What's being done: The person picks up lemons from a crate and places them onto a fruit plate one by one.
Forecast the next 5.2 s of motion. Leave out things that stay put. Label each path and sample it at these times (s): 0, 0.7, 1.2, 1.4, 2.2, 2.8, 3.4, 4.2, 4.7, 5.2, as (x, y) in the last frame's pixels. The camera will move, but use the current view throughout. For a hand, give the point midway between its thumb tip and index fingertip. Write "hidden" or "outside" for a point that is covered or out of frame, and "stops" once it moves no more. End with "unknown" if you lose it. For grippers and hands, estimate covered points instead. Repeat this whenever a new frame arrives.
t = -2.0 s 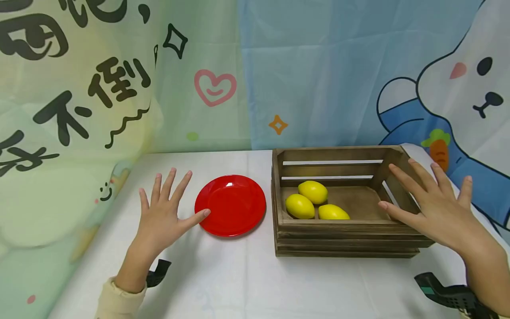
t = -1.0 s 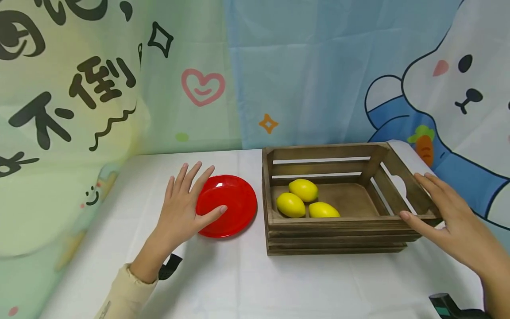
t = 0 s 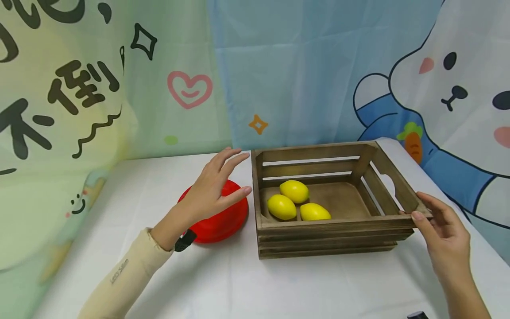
yellow lemon: (281, 207) (281, 207) (281, 207) (281, 207) (282, 209) (282, 210) (280, 211) (280, 211) (291, 210) (297, 205)
left hand: (259, 172) (294, 188) (303, 201) (305, 202) (310, 208) (302, 212) (298, 212) (297, 212) (308, 210) (312, 207)

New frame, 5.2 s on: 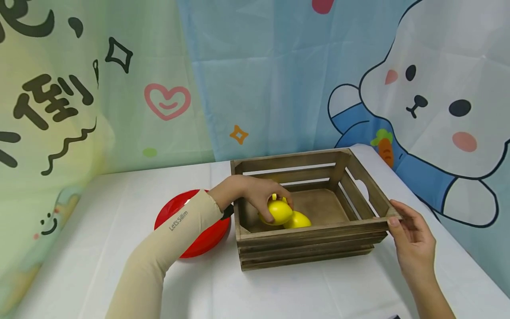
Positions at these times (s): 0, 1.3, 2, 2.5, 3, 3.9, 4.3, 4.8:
yellow lemon: (277, 212) (286, 194) (277, 198) (270, 205) (256, 207) (233, 210) (216, 207) (203, 201)
left hand: (291, 213) (306, 197) (296, 197) (289, 203) (276, 205) (254, 208) (237, 203) (224, 197)

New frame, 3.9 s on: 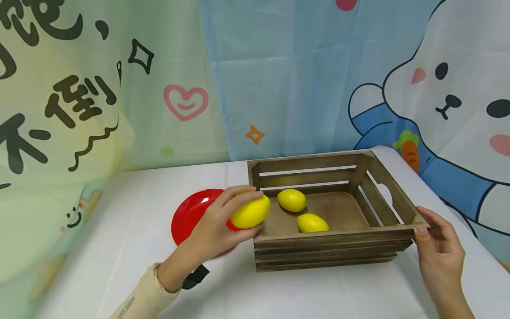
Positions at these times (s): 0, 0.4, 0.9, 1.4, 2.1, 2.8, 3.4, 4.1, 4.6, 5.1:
yellow lemon: (249, 212) (229, 208) (215, 202) (206, 200) (201, 206) (197, 207) stops
left hand: (271, 210) (253, 204) (240, 198) (229, 197) (222, 204) (215, 205) (213, 204) (212, 202) (216, 195) (226, 195)

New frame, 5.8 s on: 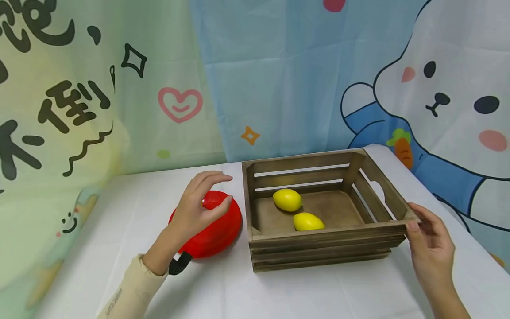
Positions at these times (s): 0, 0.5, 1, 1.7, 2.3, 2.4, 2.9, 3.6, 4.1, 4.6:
left hand: (242, 188) (269, 187) (286, 196) (302, 194) (307, 194) (307, 194) (310, 198) (303, 203) (298, 205) (295, 207)

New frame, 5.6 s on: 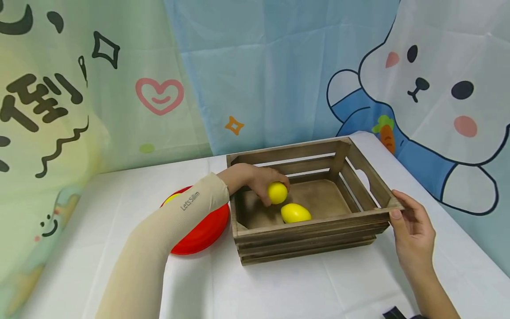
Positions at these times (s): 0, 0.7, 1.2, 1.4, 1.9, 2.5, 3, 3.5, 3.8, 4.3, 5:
yellow lemon: (277, 192) (281, 186) (282, 179) (284, 178) (282, 179) (281, 181) (278, 181) (268, 189) (262, 198) (249, 210) (220, 230)
left hand: (287, 196) (294, 191) (297, 182) (300, 181) (301, 179) (302, 183) (299, 179) (288, 181) (281, 193) (270, 205) (241, 223)

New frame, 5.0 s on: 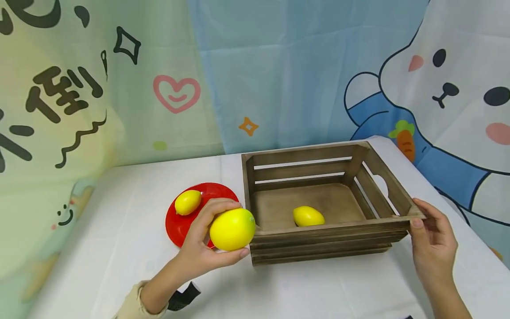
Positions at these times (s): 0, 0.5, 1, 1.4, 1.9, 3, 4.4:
yellow lemon: (233, 229) (211, 232) (194, 220) (187, 217) (182, 218) (181, 208) (182, 214)
left hand: (254, 224) (232, 226) (215, 215) (207, 212) (201, 214) (188, 208) (199, 200)

